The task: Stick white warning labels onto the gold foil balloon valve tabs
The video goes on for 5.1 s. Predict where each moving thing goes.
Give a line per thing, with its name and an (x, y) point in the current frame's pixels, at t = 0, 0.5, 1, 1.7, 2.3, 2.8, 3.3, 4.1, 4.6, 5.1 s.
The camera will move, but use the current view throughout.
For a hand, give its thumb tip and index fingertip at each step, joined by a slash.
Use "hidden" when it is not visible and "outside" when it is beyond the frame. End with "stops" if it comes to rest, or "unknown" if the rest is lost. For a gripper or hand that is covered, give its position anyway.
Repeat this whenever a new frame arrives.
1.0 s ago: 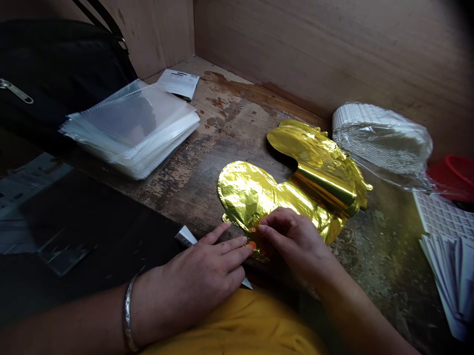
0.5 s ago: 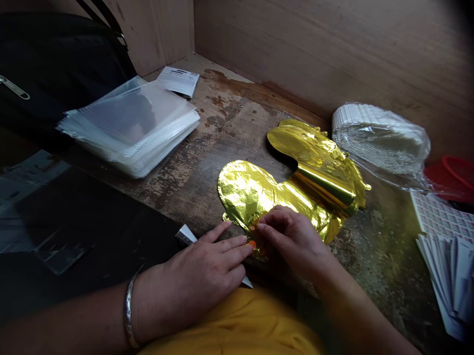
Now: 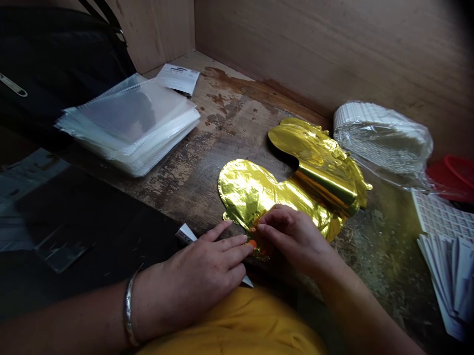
gold foil balloon: (270, 197) (270, 197) (270, 196) (274, 199) (277, 200) (278, 196) (280, 191) (324, 157) (330, 159) (330, 159)
sheet of warning labels: (188, 236) (188, 235) (188, 236) (184, 237) (198, 251) (220, 248) (220, 249) (216, 248) (236, 277) (229, 295)
small white warning label: hidden hidden hidden hidden hidden hidden hidden hidden (259, 251) (243, 270)
left hand: (239, 271)/(238, 274) (239, 271)/(237, 274) (238, 270)/(238, 274) (234, 266)/(233, 274) (219, 262)/(223, 270) (243, 261)/(248, 259) (241, 265)/(246, 263) (245, 255)/(257, 255) (248, 265)/(248, 264) (252, 280)/(240, 283)
right hand: (261, 227)/(259, 235) (260, 225)/(258, 232) (259, 224)/(259, 232) (281, 222)/(272, 215) (260, 242)/(255, 250) (261, 241)/(262, 226) (273, 212)/(273, 226) (361, 132)/(362, 133) (268, 256)/(265, 267) (268, 266)/(259, 255)

